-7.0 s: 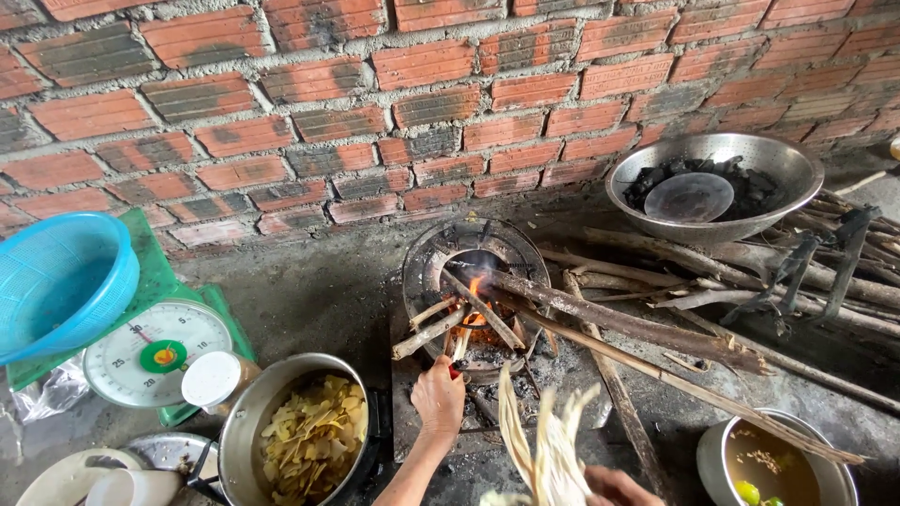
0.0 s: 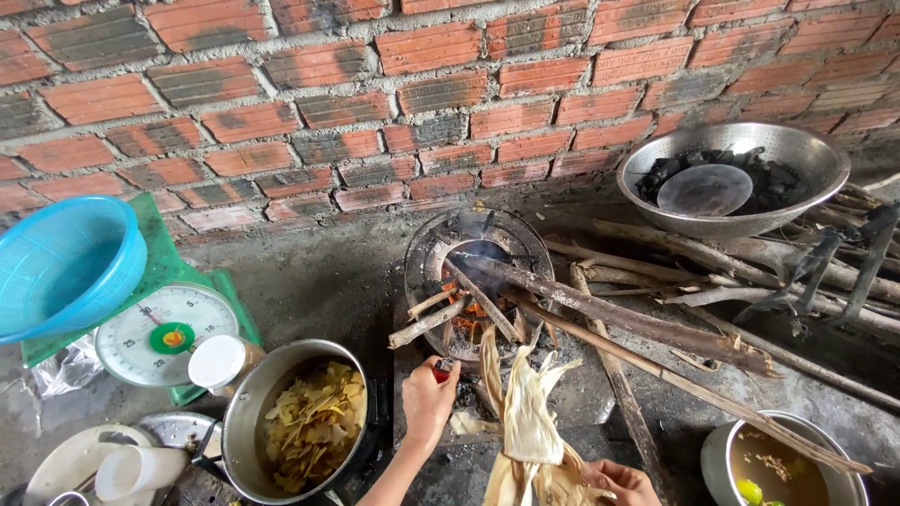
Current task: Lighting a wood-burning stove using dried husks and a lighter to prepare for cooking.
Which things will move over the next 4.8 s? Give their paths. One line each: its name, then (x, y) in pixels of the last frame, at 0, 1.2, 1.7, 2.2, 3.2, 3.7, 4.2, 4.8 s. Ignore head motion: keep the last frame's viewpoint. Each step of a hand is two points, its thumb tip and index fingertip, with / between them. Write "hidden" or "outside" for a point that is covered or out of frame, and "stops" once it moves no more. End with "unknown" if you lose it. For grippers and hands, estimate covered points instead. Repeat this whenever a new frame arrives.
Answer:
red lighter: (442, 371) (455, 383) (446, 360) (394, 368) (442, 382) (402, 373) stops
bunch of dried corn husks: (532, 429) (518, 409) (498, 390) (487, 386) (496, 420) (484, 392) (473, 373) (474, 385)
left hand: (458, 364)/(452, 380) (476, 389)/(472, 375) (464, 364)/(460, 349) (421, 360)/(423, 358) (467, 385)/(450, 405) (431, 370)/(433, 380) (436, 377)/(437, 374) (434, 384)/(434, 365)
right hand: (590, 473)/(583, 472) (566, 437)/(562, 428) (545, 410)/(534, 407) (531, 402)/(531, 401) (541, 435)/(538, 435) (528, 411)/(528, 402) (511, 385)/(517, 381) (538, 385)/(536, 379)

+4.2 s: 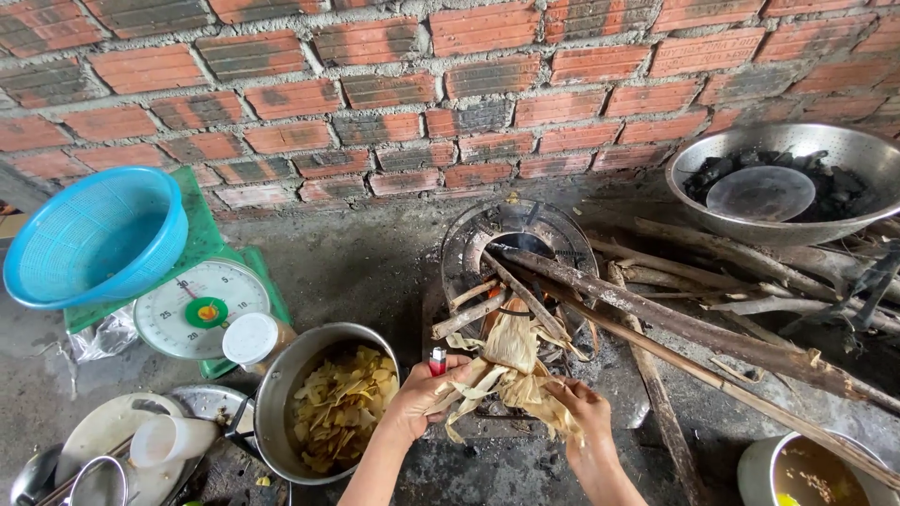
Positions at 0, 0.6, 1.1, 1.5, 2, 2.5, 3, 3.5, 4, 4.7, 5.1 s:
right hand: (548, 384)/(553, 379) (574, 385)/(571, 379) (594, 363)/(626, 356) (587, 367)/(588, 358) (550, 365)/(554, 355) (551, 365)/(560, 336) (542, 361)/(542, 324) (561, 360)/(556, 340) (572, 384)/(548, 365) (561, 374)/(558, 384) (564, 361)/(542, 374)

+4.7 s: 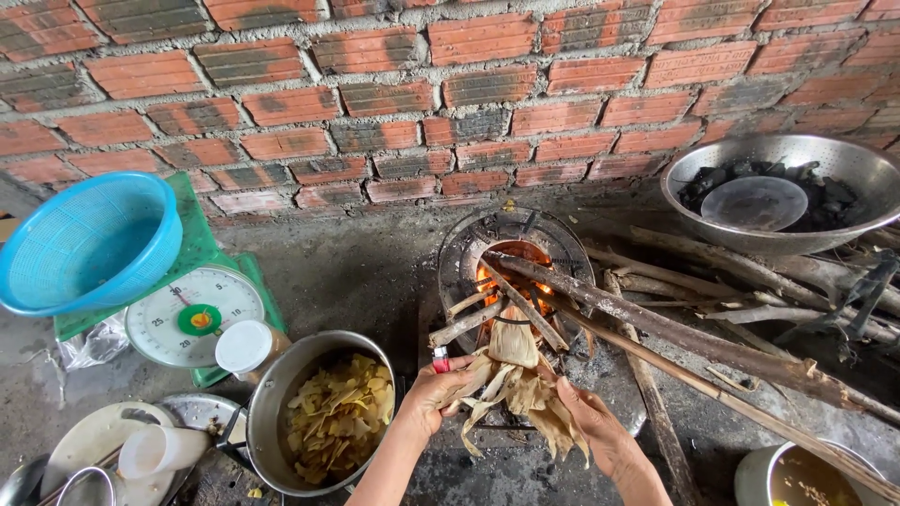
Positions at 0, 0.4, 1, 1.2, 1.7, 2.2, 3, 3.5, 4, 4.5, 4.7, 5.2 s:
red lighter: (440, 361) (440, 357) (432, 358) (408, 366) (432, 370) (431, 366) (430, 357) stops
left hand: (474, 376)/(476, 361) (475, 369)/(476, 356) (462, 360)/(463, 358) (445, 364)/(446, 364) (464, 381)/(462, 379) (460, 377)/(461, 374) (464, 368)/(462, 364) stops
right hand: (559, 380)/(555, 390) (562, 366)/(540, 380) (558, 373)/(540, 375) (559, 375)/(537, 387) (559, 372)/(541, 383) (560, 368)/(536, 388) (559, 368)/(550, 354) (661, 407)/(676, 393) (653, 420)/(671, 405) stops

